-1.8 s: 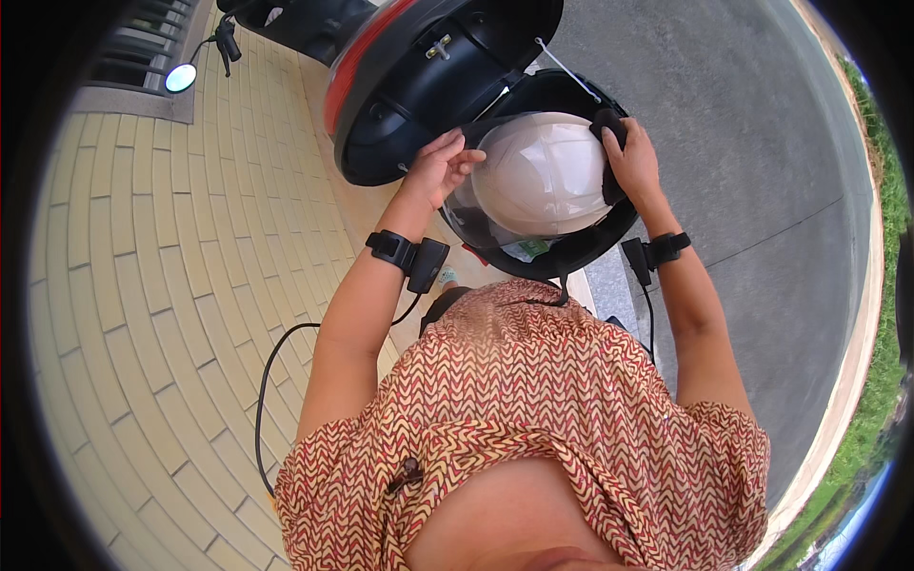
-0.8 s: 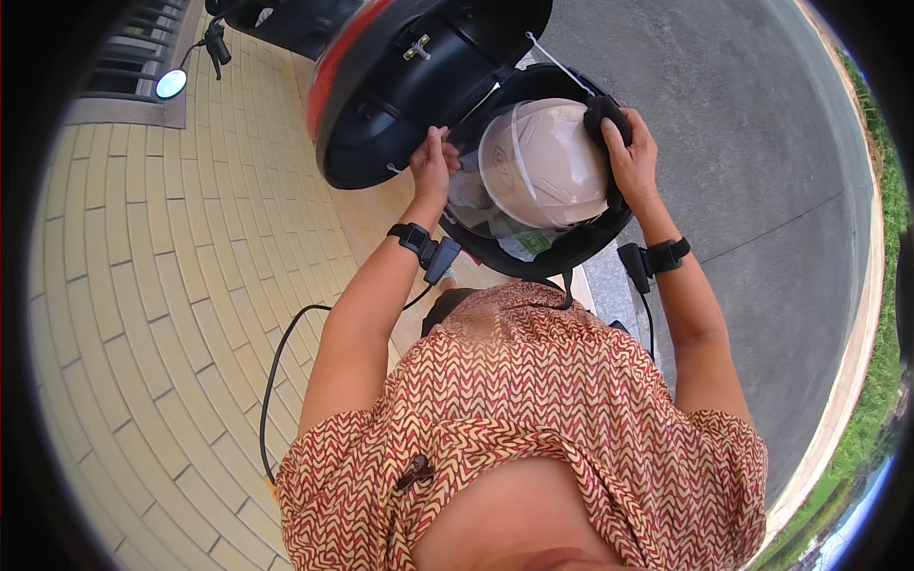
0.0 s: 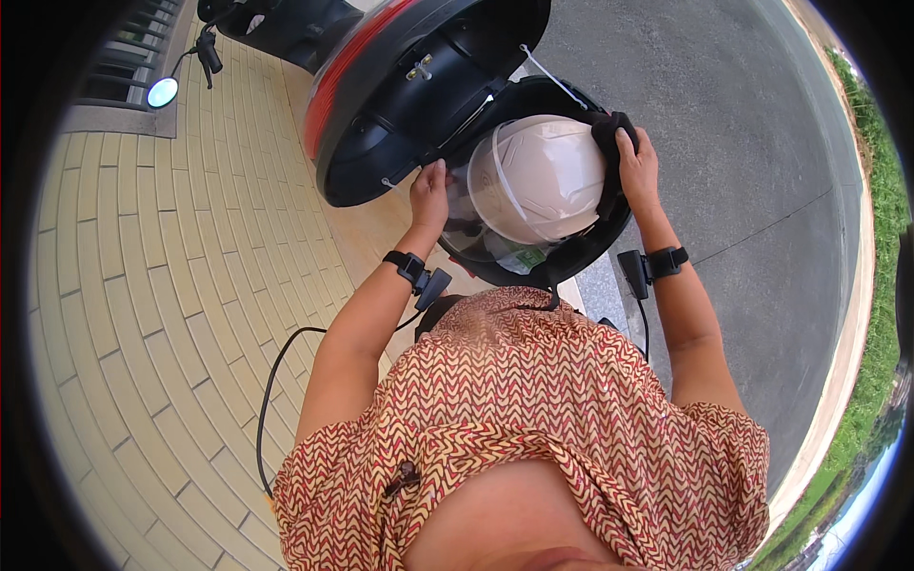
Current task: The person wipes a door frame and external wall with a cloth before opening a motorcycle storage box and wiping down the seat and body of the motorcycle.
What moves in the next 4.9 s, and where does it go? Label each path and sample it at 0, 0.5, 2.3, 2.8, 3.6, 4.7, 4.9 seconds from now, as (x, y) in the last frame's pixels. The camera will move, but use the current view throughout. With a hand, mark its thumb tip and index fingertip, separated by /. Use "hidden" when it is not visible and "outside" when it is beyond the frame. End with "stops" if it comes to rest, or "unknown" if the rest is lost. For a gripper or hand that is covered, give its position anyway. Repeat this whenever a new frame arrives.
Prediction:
black cloth: (611, 140) (576, 133) (600, 137) (573, 106) (631, 111) (520, 196) (506, 204)
white helmet with clear visor: (531, 180) (533, 183) (522, 156) (532, 161) (526, 142) (467, 190) (467, 190)
left hand: (442, 162)/(449, 166) (455, 168)/(458, 169) (500, 207)/(457, 147) (514, 212)/(483, 147) (509, 186)/(486, 121) (454, 236)/(443, 212) (457, 237)/(448, 212)
right hand: (619, 130)/(620, 131) (582, 124)/(592, 120) (588, 130)/(599, 113) (564, 114)/(578, 94) (626, 112)/(616, 121) (536, 193)/(516, 160) (524, 208)/(499, 186)

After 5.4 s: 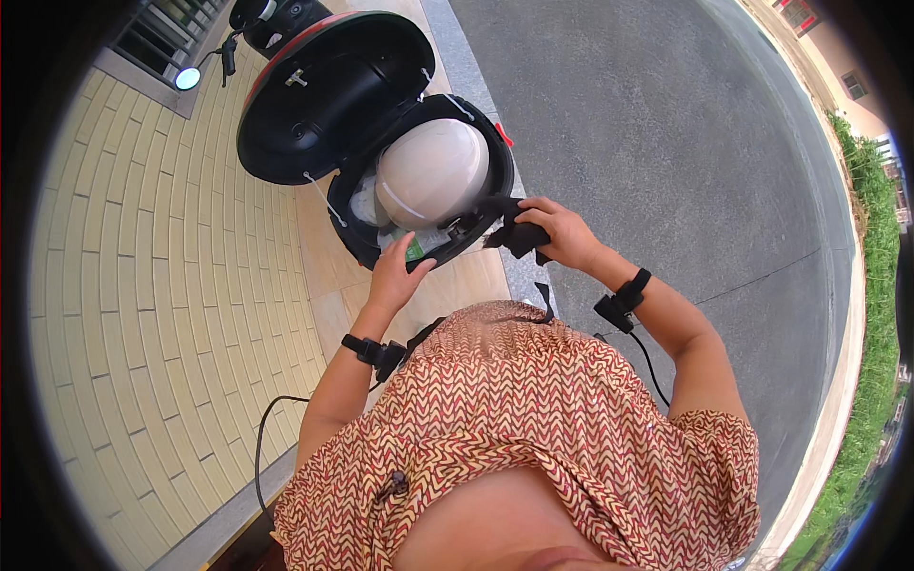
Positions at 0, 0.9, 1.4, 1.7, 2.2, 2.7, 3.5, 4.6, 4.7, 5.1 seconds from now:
black cloth: (517, 233) (514, 213) (546, 193) (509, 128) (461, 115) (522, 143) (487, 58) (507, 13) (516, 0) (532, 74)
scooter storage box lid: (334, 97) (334, 97) (334, 97) (334, 97) (334, 97) (334, 97) (334, 97) (334, 97) (334, 97) (513, 127)
left hand: (430, 262)/(413, 239) (385, 306)/(384, 292) (402, 304)/(408, 291) (383, 293)/(392, 275) (403, 292)/(403, 266) (419, 279)/(420, 257) (392, 296)/(374, 268) (459, 272)/(434, 256) (461, 269)/(438, 251) (468, 277)/(451, 255)
right hand: (538, 240)/(522, 216) (500, 193)/(492, 186) (523, 181)/(533, 176) (510, 142)/(507, 115) (464, 137)/(447, 128) (528, 157)/(508, 145) (507, 36)/(509, 21) (493, 54)/(461, 36) (536, 57)/(510, 38) (658, 146)/(653, 125)

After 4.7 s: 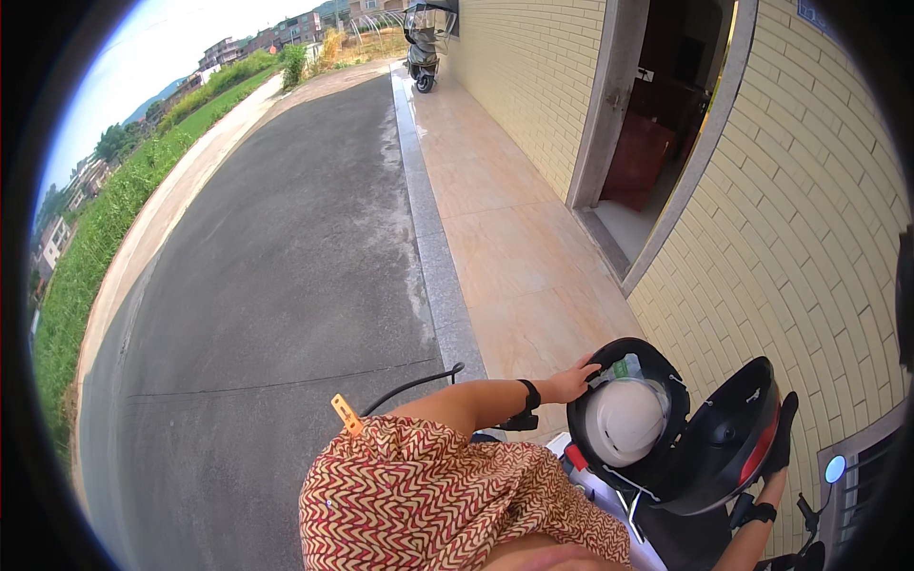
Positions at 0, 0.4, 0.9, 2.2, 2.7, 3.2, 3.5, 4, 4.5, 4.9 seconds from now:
black cloth: (781, 433) (734, 445) (671, 455) (676, 411) (692, 339) (642, 426) (658, 407) (682, 352) (672, 390) (681, 425)
scooter storage box lid: (725, 437) (722, 442) (708, 387) stops
left hand: (581, 384)/(598, 365) (574, 389)/(593, 377) (588, 356)/(604, 343) (650, 369)/(672, 342) unknown
right hand: (744, 447)/(756, 430) (662, 540)/(676, 534) (700, 443)/(682, 423) (681, 405)/(668, 396) (687, 338)/(690, 330) (636, 428)/(637, 412) (650, 430)/(666, 407) (681, 353)/(694, 336) (642, 419)/(675, 386) (677, 438)/(695, 424)

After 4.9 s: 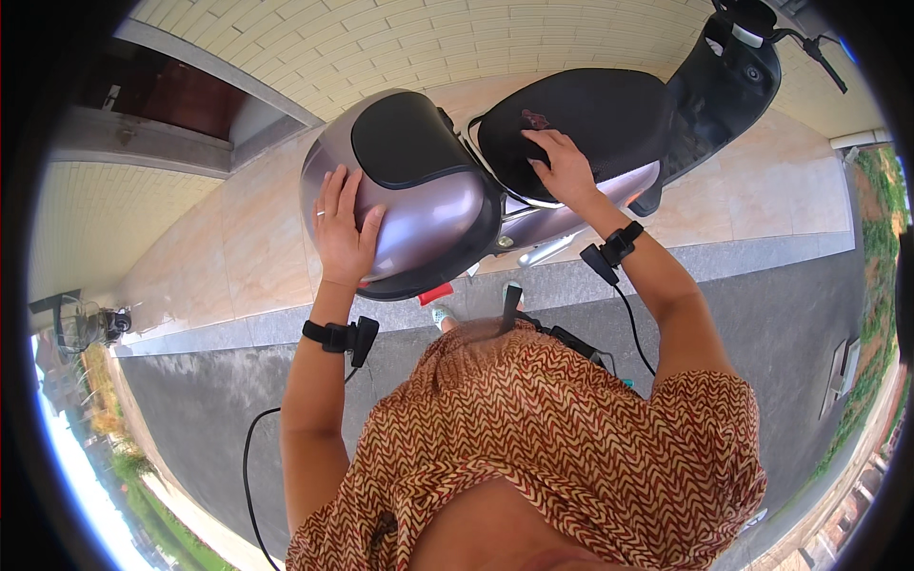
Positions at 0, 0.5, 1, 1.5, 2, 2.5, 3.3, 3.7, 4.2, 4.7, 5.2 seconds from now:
black cloth: (520, 154) (564, 147) (507, 173) (574, 170) (589, 179) (627, 160) (553, 191) (665, 146) (572, 184) (548, 163) (539, 185)
left hand: (382, 207)/(360, 172) (365, 205)/(348, 171) (341, 206)/(325, 175) (334, 192)/(314, 163) (313, 202)/(303, 172) (239, 214)/(230, 175) (302, 177)/(293, 142) unknown
right hand: (534, 164)/(526, 136) (597, 160)/(587, 140) (532, 201)/(512, 177) (587, 155)/(596, 148) (583, 178)/(606, 164) (640, 137)/(647, 144) (571, 175)/(554, 179) (668, 131)/(674, 138) (565, 177)/(585, 175) (539, 168)/(533, 148) (534, 185)/(533, 179)

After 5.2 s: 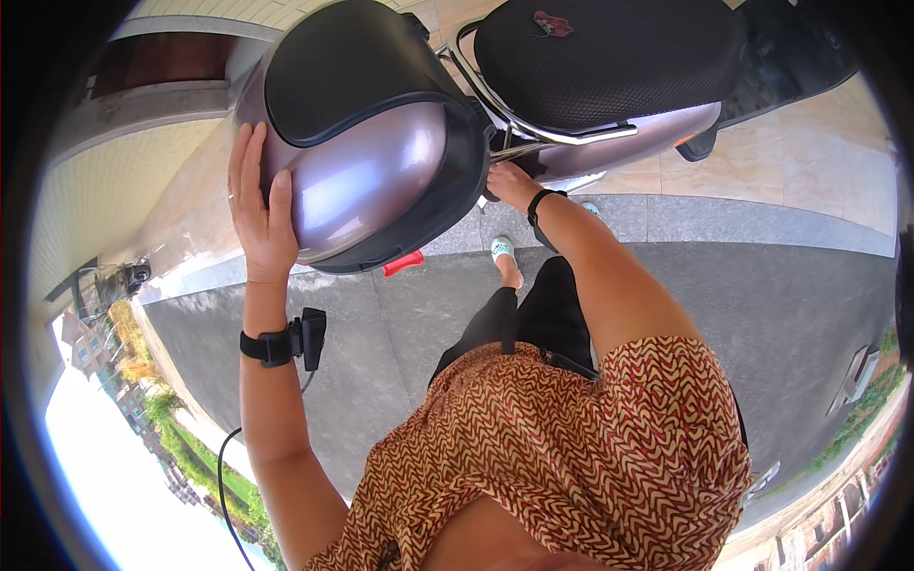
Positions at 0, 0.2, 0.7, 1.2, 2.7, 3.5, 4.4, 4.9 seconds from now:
black cloth: (494, 183) (510, 171) (583, 90) (461, 200) (461, 192) (357, 194) (311, 224) (330, 209)
left hand: (273, 180)/(258, 137) (249, 210)/(231, 169) (218, 337)/(199, 310) (214, 359)/(198, 340) (312, 333)/(289, 312) (367, 307)/(311, 285) (377, 311)/(320, 288) (382, 317)/(323, 294)
right hand: (490, 184)/(487, 178) (521, 194)/(514, 190) (594, 85)/(597, 72) (468, 179)/(468, 171) (473, 185)/(463, 166) (383, 235)/(372, 221) (346, 265)/(337, 248) (336, 206)/(334, 201)

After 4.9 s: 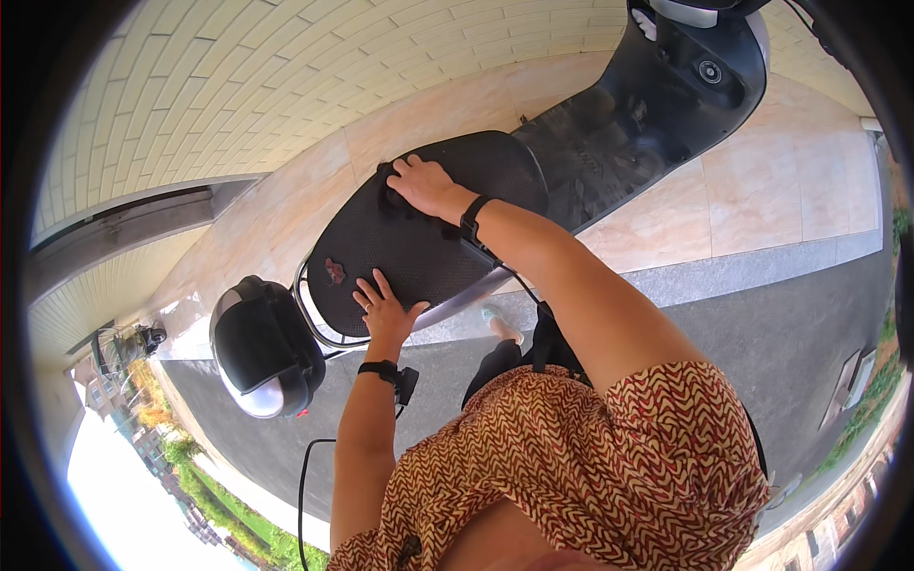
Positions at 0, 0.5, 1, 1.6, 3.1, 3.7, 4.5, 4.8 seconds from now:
black cloth: (400, 191) (525, 149) (486, 183) (465, 129) (540, 204) (591, 93) (440, 202) (429, 213)
left hand: (428, 305)/(374, 271) (428, 286)/(375, 248) (429, 280)/(377, 244) (432, 290)/(378, 255) (359, 353)/(327, 339) (393, 344)/(367, 325) (460, 217)/(420, 212) (406, 206)/(373, 208)
right hand: (406, 189)/(405, 184) (551, 171)/(550, 161) (483, 203)/(485, 178) (458, 137)/(454, 132) (546, 156)/(536, 156) (572, 131)/(570, 87) (471, 228)/(445, 202) (466, 169)/(463, 143)

